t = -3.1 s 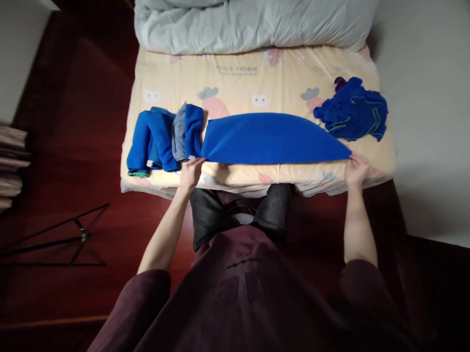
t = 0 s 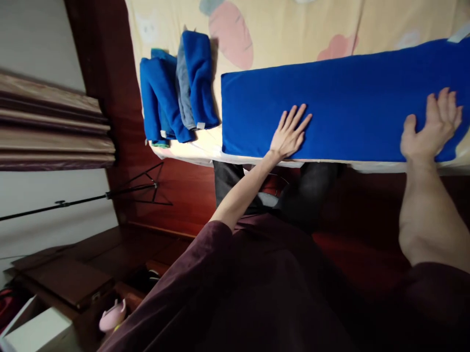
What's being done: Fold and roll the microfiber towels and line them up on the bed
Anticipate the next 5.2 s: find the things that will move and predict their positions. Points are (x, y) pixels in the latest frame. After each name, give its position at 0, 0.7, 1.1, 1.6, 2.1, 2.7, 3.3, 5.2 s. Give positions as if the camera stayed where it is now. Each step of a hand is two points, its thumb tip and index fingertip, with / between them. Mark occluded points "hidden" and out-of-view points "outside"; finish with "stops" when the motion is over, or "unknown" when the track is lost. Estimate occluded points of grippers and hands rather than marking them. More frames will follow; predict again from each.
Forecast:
left hand: (304, 133)/(311, 112) (251, 132)/(247, 115) (304, 117)/(306, 95) (265, 111)/(262, 93) (267, 118)/(269, 101) (268, 122)/(269, 101) (268, 120)/(269, 101) (233, 159)/(227, 142)
right hand: (401, 118)/(425, 93) (405, 121)/(427, 97) (408, 122)/(427, 96) (409, 117)/(424, 98) (401, 113)/(422, 86) (304, 95)/(309, 76) outside unknown

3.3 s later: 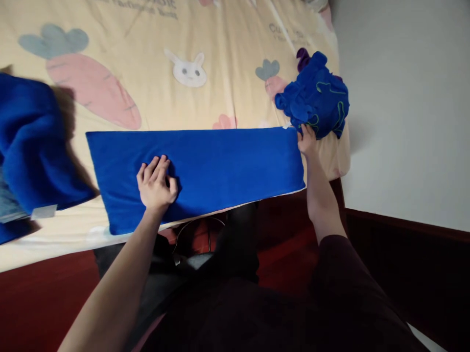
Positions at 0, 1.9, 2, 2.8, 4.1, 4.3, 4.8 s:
blue microfiber towel: (214, 170) (214, 170) (214, 170) (214, 170) (214, 170) (222, 167) (225, 173)
left hand: (178, 178)/(174, 159) (133, 235)/(117, 215) (134, 237)/(118, 217) (138, 241)/(120, 214) (223, 135)/(224, 128) (222, 128)/(221, 126) (223, 120)/(224, 118)

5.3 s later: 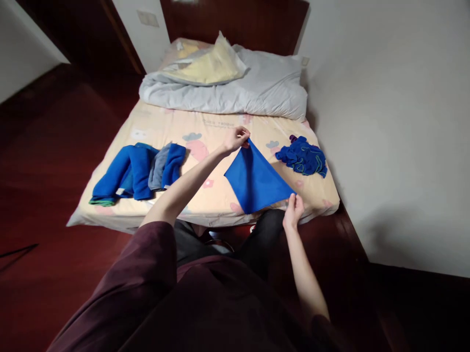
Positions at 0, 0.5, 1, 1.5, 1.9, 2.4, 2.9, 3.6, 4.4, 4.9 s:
blue microfiber towel: (256, 179) (276, 147) (266, 158) (246, 183) (237, 142) (228, 177) (229, 176) (228, 185) stops
left hand: (249, 134)/(250, 135) (241, 95)/(236, 89) (218, 121)/(213, 110) (205, 146)/(202, 142) (194, 124)/(189, 118) (205, 199)/(199, 193) (199, 199)/(195, 194) (205, 202)/(201, 201) (208, 162)/(208, 162) (208, 160)/(208, 160)
right hand: (294, 195)/(290, 197) (336, 140)/(337, 133) (329, 158)/(330, 152) (292, 162)/(295, 157) (277, 142)/(281, 138) (247, 196)/(253, 198) (252, 197)/(258, 198) (249, 203)/(254, 201) (248, 166)/(247, 165) (248, 163)/(247, 163)

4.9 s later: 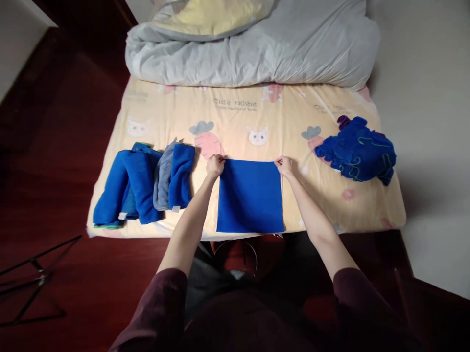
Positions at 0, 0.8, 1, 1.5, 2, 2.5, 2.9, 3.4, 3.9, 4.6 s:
left hand: (224, 162)/(224, 160) (237, 170)/(234, 159) (230, 181)/(225, 169) (222, 224)/(218, 218) (223, 222)/(223, 222) (218, 229)/(219, 231) (237, 235)/(238, 218) (219, 235)/(225, 223) (221, 228)/(229, 219) (219, 228)/(221, 222)
right hand: (276, 163)/(274, 163) (267, 167)/(271, 158) (269, 177)/(272, 165) (284, 222)/(287, 213) (279, 219)/(281, 214) (281, 228)/(282, 220) (261, 233)/(260, 217) (277, 232)/(273, 221) (280, 229)/(273, 221) (283, 226)/(281, 222)

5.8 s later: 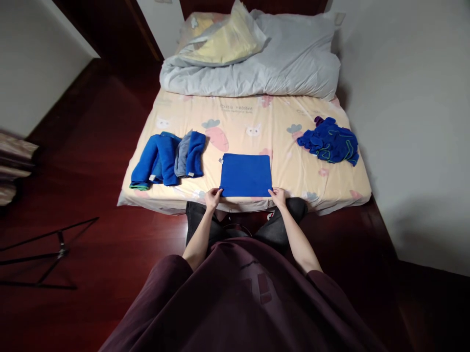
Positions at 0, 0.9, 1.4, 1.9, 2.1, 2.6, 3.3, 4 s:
left hand: (222, 189)/(220, 190) (226, 195)/(230, 188) (223, 199)/(228, 186) (221, 194)/(228, 185) (221, 193)/(225, 186) (222, 187)/(223, 185) (220, 188)/(220, 188) (220, 188)/(220, 188)

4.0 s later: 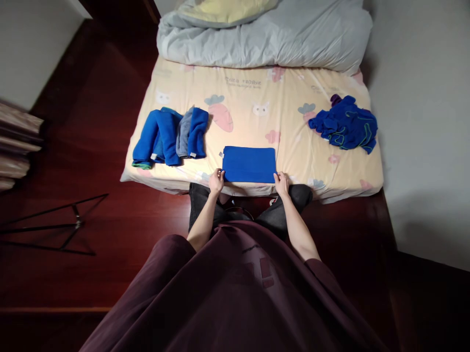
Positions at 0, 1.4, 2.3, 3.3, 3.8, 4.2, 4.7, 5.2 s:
left hand: (224, 171)/(223, 171) (223, 181)/(230, 170) (222, 175)/(222, 175) (233, 182)/(235, 174) (227, 183)/(234, 170) (223, 177)/(230, 169) (225, 171)/(224, 169) (225, 168)/(225, 169)
right hand: (274, 173)/(274, 176) (275, 182)/(271, 174) (274, 176)/(273, 179) (266, 180)/(264, 174) (268, 182)/(262, 172) (272, 177)/(267, 170) (273, 172)/(273, 169) (273, 171)/(274, 170)

